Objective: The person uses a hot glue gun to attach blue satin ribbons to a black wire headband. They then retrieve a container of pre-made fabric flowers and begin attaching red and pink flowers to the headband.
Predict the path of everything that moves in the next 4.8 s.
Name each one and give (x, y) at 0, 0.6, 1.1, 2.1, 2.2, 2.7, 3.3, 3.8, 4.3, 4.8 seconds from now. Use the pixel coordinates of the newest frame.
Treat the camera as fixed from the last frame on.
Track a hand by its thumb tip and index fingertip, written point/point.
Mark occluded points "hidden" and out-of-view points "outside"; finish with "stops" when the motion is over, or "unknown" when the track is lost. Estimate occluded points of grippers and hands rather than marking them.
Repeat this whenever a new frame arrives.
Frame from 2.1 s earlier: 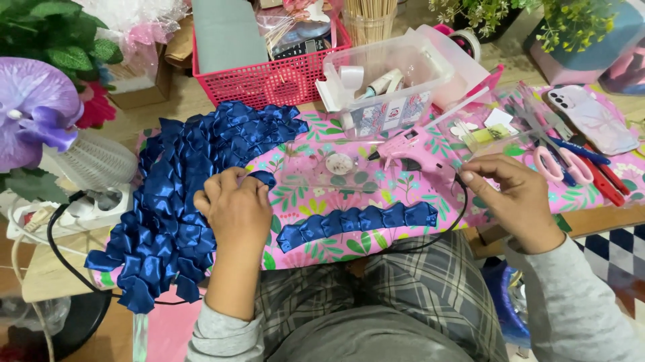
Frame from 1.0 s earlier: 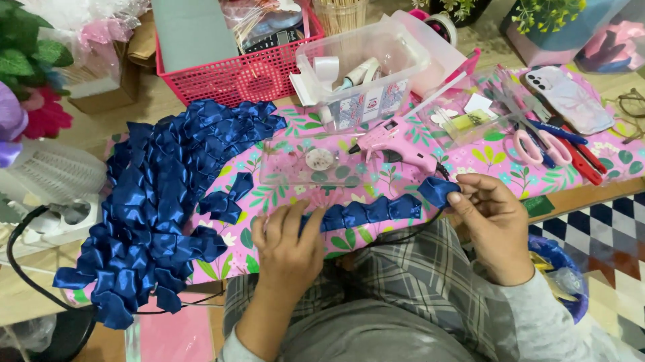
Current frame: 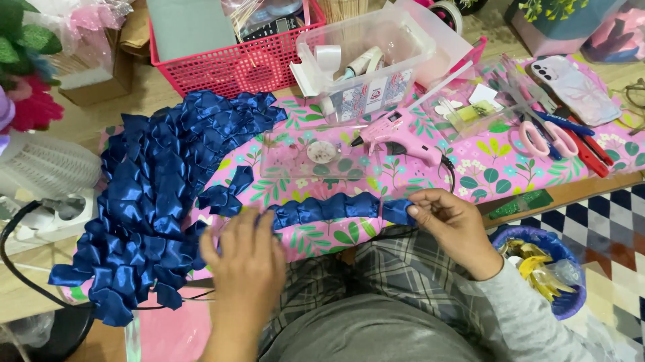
pink hot glue gun: (395, 134) (395, 134) (395, 134) (395, 134) (395, 134) (395, 134) (402, 129) (459, 210) (446, 222) (444, 220)
strip of joined blue satin petals: (312, 210) (301, 209) stops
blue satin petal: (398, 211) (388, 205) (388, 203) (389, 201) (391, 203) (393, 202) (393, 202) hidden hidden hidden
left hand: (272, 239)/(269, 214) (355, 227)/(367, 202) (358, 229)/(376, 206) (362, 223)/(378, 207) (365, 229)/(379, 209) (228, 202)/(224, 200) (216, 187)/(211, 192) (248, 193)/(249, 192) (304, 221)/(309, 202) (380, 238)/(379, 213)
right hand: (413, 211)/(410, 198) (394, 202)/(390, 194) (392, 196)/(386, 189) (392, 220)/(394, 201) (398, 223)/(402, 196) (415, 202)/(417, 183) (407, 156)/(421, 137) (451, 235)/(443, 215) (433, 239)/(432, 219) (429, 235)/(431, 214)

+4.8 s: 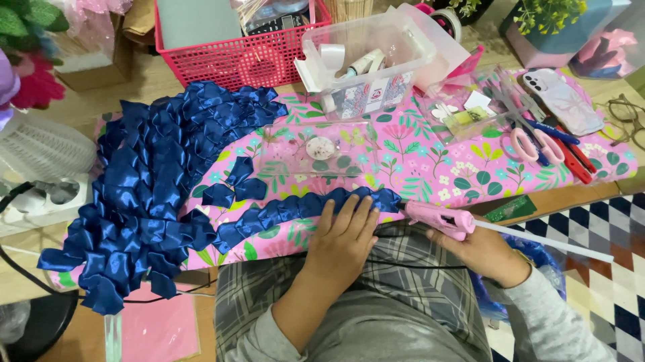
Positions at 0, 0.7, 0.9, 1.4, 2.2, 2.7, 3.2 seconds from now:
pink hot glue gun: (439, 218) (457, 176) (425, 139) (378, 134) stops
blue satin petal: (252, 189) (252, 189) (252, 189) (255, 187) (428, 214) (432, 186) (408, 185)
left hand: (377, 234)/(378, 209) (374, 237)/(376, 209) (355, 219)/(356, 199) (246, 200)/(243, 198) (395, 238)/(396, 241) (383, 223)/(383, 200) (382, 224)/(384, 202)
right hand: (425, 233)/(426, 214) (451, 200)/(459, 175) (434, 168)/(445, 140) (388, 146)/(394, 131) (403, 241)/(400, 229) (421, 202)/(412, 199) (409, 208)/(397, 202)

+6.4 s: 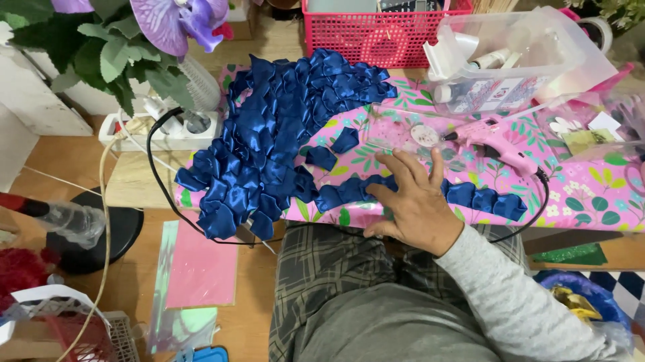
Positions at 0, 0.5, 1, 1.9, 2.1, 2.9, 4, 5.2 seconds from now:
pink hot glue gun: (492, 138) (492, 138) (492, 138) (492, 138) (492, 138) (477, 134) (559, 245) (576, 179)
strip of joined blue satin petals: (443, 192) (443, 192) (443, 192) (443, 192) (443, 192) (443, 192) (421, 183) (400, 185)
blue satin petal: (346, 141) (346, 141) (402, 141) (519, 141) (452, 149) (409, 146) stops
blue satin petal: (321, 158) (321, 158) (318, 158) (508, 137) (450, 149) (395, 143) stops
right hand: (360, 236)/(371, 190) (339, 247)/(340, 194) (323, 169)/(325, 149) (531, 142)/(525, 124) (469, 152)/(454, 137) (476, 151)/(493, 138) (531, 254)/(527, 223) (559, 204)/(562, 211)

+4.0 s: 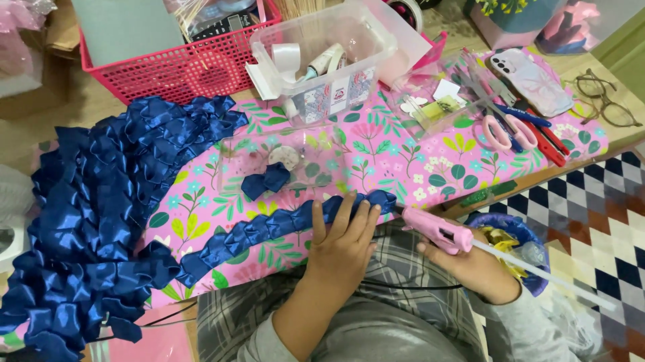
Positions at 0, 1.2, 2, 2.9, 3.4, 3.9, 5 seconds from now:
pink hot glue gun: (437, 229) (434, 160) (361, 128) (361, 130) (361, 130) (361, 130) (376, 124)
blue satin petal: (276, 176) (276, 176) (272, 172) (402, 201) (392, 203) stops
left hand: (374, 242)/(377, 208) (358, 230)/(367, 211) (260, 186)/(268, 183) (368, 221)/(371, 210) (365, 219)/(377, 208) stops
right hand: (417, 247)/(410, 213) (430, 187)/(436, 191) (388, 144)/(395, 132) (407, 192)/(396, 185) (389, 193)/(385, 189) (383, 195)/(383, 192) (384, 152)/(400, 134)

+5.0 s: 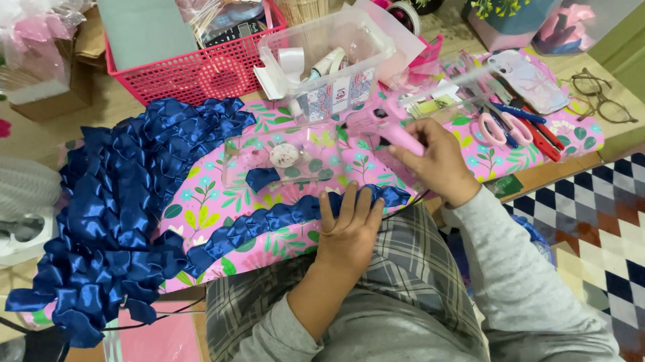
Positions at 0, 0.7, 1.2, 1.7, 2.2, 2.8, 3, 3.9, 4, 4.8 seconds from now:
pink hot glue gun: (381, 123) (450, 223) (442, 219) (473, 200) (393, 132) (361, 131) (361, 132) (366, 134) stops
blue satin petal: (262, 178) (262, 178) (262, 178) (262, 178) (262, 178) (266, 174) (273, 170) (418, 195) (415, 195) (415, 189)
left hand: (372, 210)/(380, 202) (389, 220)/(397, 190) (388, 222)/(393, 191) (388, 225)/(394, 191) (273, 187)/(259, 171) (257, 185)/(250, 184) (257, 179)/(254, 180) (393, 219)/(399, 194) stops
right hand: (389, 150)/(404, 132) (426, 237)/(432, 235) (418, 228)/(427, 223) (440, 216)/(453, 220) (398, 156)/(399, 133) (374, 144)/(380, 127) (385, 143)/(387, 124) (434, 204)/(427, 194) (432, 200)/(421, 194) (421, 201)/(407, 196)

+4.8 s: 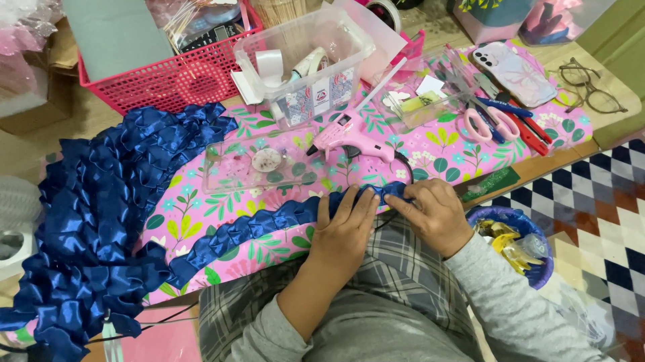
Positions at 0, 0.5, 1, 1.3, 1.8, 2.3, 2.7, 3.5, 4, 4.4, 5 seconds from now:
strip of joined blue satin petals: (282, 215) (285, 216) (290, 212) (290, 212) (290, 212) (290, 212) (290, 212) (303, 209) (291, 209) stops
left hand: (375, 221)/(379, 195) (372, 231)/(380, 199) (369, 239)/(376, 203) (363, 240)/(366, 207) (357, 247)/(358, 214) (361, 248)/(362, 217) (350, 250)/(352, 222) (273, 246)/(245, 222) (278, 260)/(243, 234) (268, 266)/(230, 238) (193, 276)/(185, 266)
right hand: (402, 202)/(389, 197) (462, 215)/(482, 200) (480, 189)/(480, 189) (465, 301)/(468, 292) (472, 281)/(478, 260) (472, 184)/(480, 178) (455, 231)/(458, 232) (409, 231)/(420, 203) (378, 234)/(391, 193) (392, 235)/(396, 192) (400, 201)/(405, 189)

